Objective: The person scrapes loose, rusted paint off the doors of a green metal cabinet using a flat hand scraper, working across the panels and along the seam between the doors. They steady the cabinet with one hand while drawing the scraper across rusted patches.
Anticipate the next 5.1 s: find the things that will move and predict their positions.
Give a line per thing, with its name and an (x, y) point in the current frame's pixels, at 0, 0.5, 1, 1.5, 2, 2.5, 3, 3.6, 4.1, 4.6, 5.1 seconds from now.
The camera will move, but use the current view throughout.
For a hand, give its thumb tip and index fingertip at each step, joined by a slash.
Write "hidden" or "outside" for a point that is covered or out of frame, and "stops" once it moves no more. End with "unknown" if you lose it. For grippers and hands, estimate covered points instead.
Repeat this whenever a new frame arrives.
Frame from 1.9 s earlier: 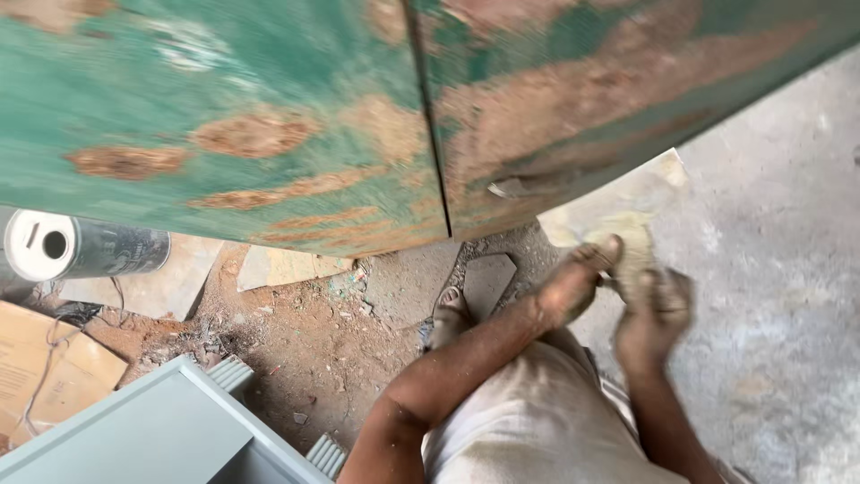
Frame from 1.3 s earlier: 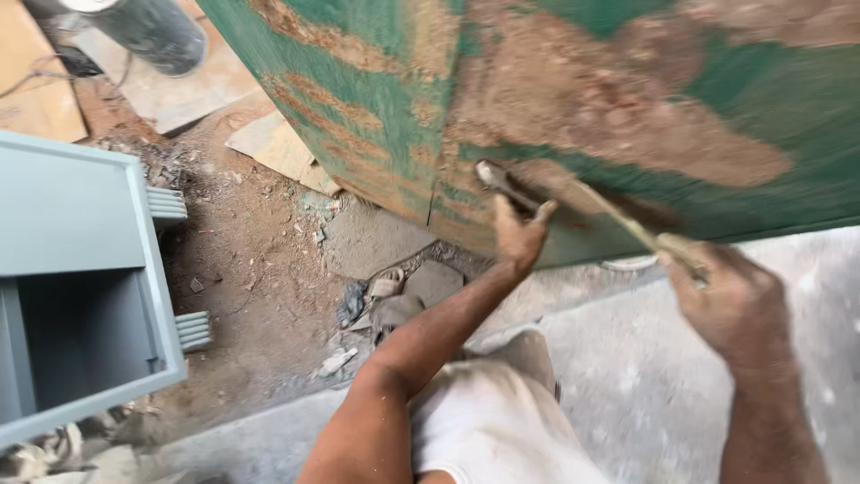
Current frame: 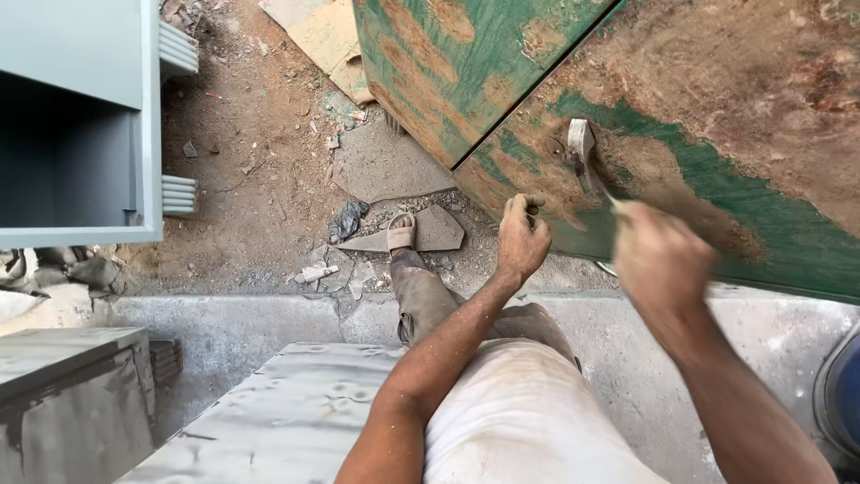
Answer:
wide flat T-shaped hand scraper: (613, 200) (646, 203) (601, 194) (661, 231) (654, 242) (681, 250) (585, 232) (572, 195) (588, 214) (580, 226) (599, 234)
left hand: (535, 213)/(533, 201) (609, 226)/(609, 217) (637, 217)/(655, 224) (641, 227)/(656, 241) (625, 227)/(643, 236) (639, 264)/(628, 274) (570, 227)/(570, 225) (559, 192)/(549, 199) (563, 208)/(556, 213) (553, 218)/(549, 226) (591, 227)/(586, 241)
right hand: (621, 219)/(618, 210) (657, 235)/(654, 229) (641, 221)/(628, 210) (662, 260)/(654, 251) (633, 260)/(625, 248) (711, 310)/(728, 297) (579, 250)/(583, 245) (583, 228)/(569, 218) (590, 237)/(567, 223) (600, 256)/(596, 253) (611, 254)/(594, 263)

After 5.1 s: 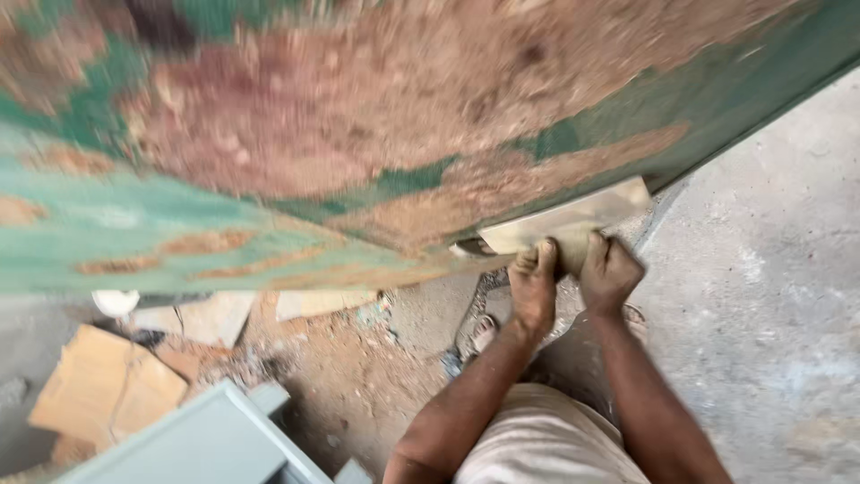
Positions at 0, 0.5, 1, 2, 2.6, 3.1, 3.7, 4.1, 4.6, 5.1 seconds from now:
wide flat T-shaped hand scraper: (568, 226) (654, 195) (582, 175) (556, 196) (519, 197) (491, 183) (490, 170) (460, 184) (479, 97) outside
left hand: (555, 234)/(565, 244) (610, 201)/(631, 206) (550, 197)/(568, 200) (510, 203)/(522, 192) (471, 211)/(487, 211) (448, 204)/(459, 204) (448, 190)/(462, 185) (408, 181)/(419, 172) (422, 106)/(429, 139) (478, 48)/(508, 67)
right hand: (594, 225)/(596, 238) (647, 214)/(647, 201) (592, 208)/(603, 205) (535, 218)/(550, 206) (510, 216)/(518, 210) (504, 218)/(497, 217) (499, 197)/(490, 192) (479, 190)/(471, 172) (502, 143)/(486, 122) (586, 57)/(568, 90)

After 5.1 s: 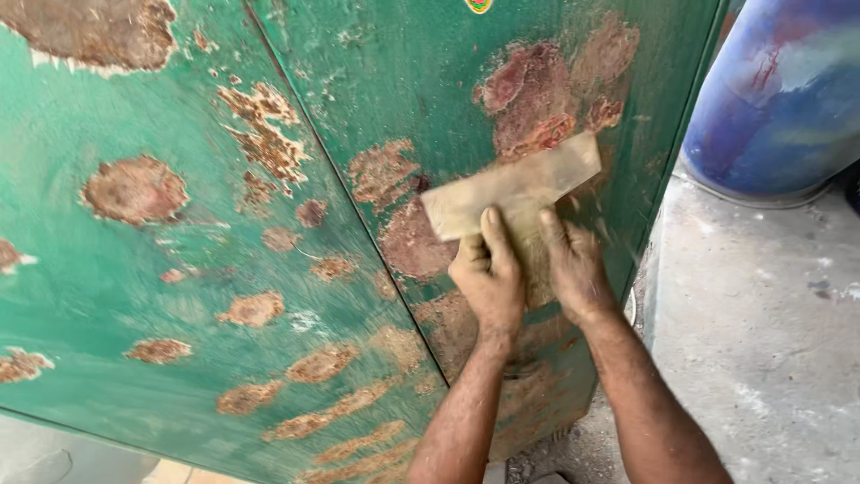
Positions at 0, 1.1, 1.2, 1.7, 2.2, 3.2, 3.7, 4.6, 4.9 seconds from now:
wide flat T-shaped hand scraper: (517, 199) (527, 230) (524, 199) (539, 189) (539, 178) (523, 160) (521, 184) (540, 202) (554, 200)
left hand: (492, 220)/(506, 230) (546, 216)/(559, 229) (546, 208)/(553, 213) (561, 186)/(573, 193) (557, 198)/(574, 222) (539, 191)/(551, 209) (535, 181)/(547, 189) (532, 199)/(523, 230) (546, 196)/(544, 208)
right hand: (543, 227)/(538, 250) (562, 215)/(556, 195) (565, 210)/(559, 188) (580, 194)/(575, 175) (580, 197)/(575, 175) (560, 191)/(556, 167) (553, 179)/(549, 155) (536, 267)/(547, 243) (533, 257)/(549, 230)

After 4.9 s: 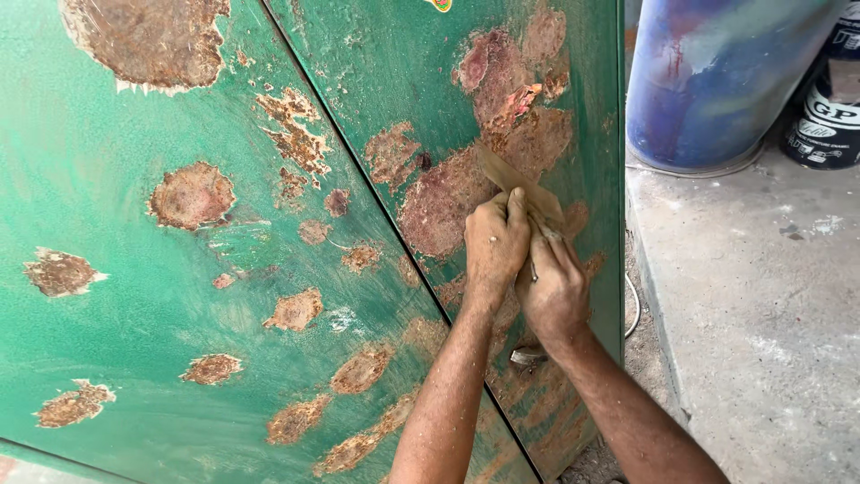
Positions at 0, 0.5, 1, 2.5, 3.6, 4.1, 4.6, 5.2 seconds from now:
wide flat T-shaped hand scraper: (527, 192) (520, 141) (531, 176) (531, 236) (489, 179) (427, 221) (442, 215) (455, 192)
left hand: (519, 190)/(520, 204) (513, 160)/(519, 180) (520, 145)/(518, 155) (519, 254)/(542, 275) (496, 192)/(513, 205) (438, 235)/(458, 247) (446, 235)/(463, 240) (453, 189)/(457, 202)
right hand: (522, 248)/(529, 219) (525, 219)/(527, 186) (524, 206)/(528, 173) (589, 308)/(582, 257) (518, 178)/(518, 165) (504, 287)/(468, 235) (482, 273)/(460, 244) (458, 236)/(461, 198)

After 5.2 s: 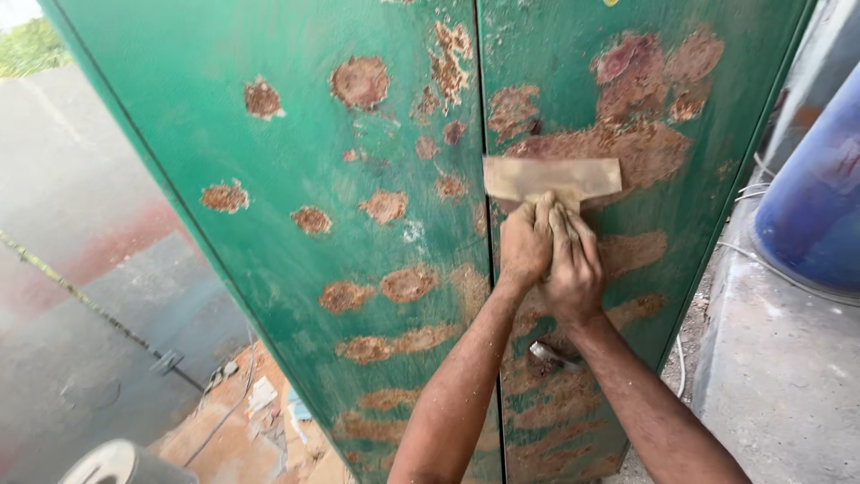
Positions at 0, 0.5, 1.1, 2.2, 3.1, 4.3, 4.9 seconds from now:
wide flat T-shaped hand scraper: (554, 186) (582, 59) (596, 108) (632, 56) (661, 47) (603, 283) outside
left hand: (553, 183)/(549, 198) (574, 79)/(571, 108) (593, 121)/(585, 156) (563, 151)/(530, 110) (552, 170)/(531, 133) (528, 38)/outside (531, 21)/(533, 1)
right hand: (540, 225)/(559, 189) (569, 152)/(587, 110) (612, 148)/(613, 119) (635, 105)/(637, 82) (656, 110)/(646, 83) (663, 311)/(661, 292) outside

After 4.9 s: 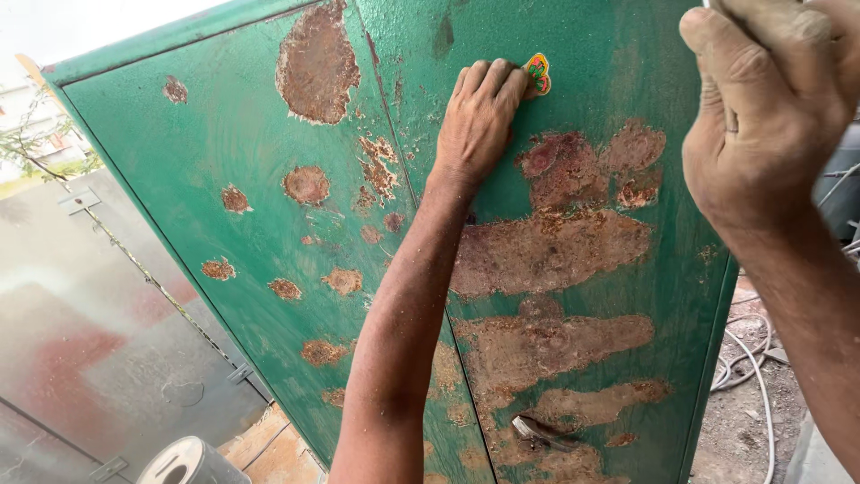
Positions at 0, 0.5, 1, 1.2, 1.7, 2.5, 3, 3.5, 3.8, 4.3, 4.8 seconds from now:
wide flat T-shaped hand scraper: (712, 7) (724, 273) (727, 311) (683, 314) (528, 259) (601, 133) (593, 126) (604, 131) (594, 140) (616, 129) (583, 116)
colorful butterfly sticker: (535, 75) (496, 48) hidden hidden hidden hidden hidden hidden hidden hidden hidden
left hand: (525, 96)/(523, 80) (467, 55)/(464, 53) (556, 340)/(570, 349) (596, 461)/(598, 439) (509, 279)/(543, 289) (609, 201)/(623, 133) (649, 194)/(627, 114) (601, 171)/(619, 98) (605, 185)/(610, 104) (646, 189)/(653, 99) (610, 168)/(627, 88)
right hand: (688, 44)/(686, 22) (735, 352)/(747, 334) (758, 398)/(768, 378) (719, 396)/(716, 382) (586, 357)/(598, 316) (654, 147)/(695, 137) (657, 144)/(693, 136) (653, 120)/(690, 102) (651, 127)/(670, 123) (697, 125)/(716, 116) (662, 131)/(693, 120)

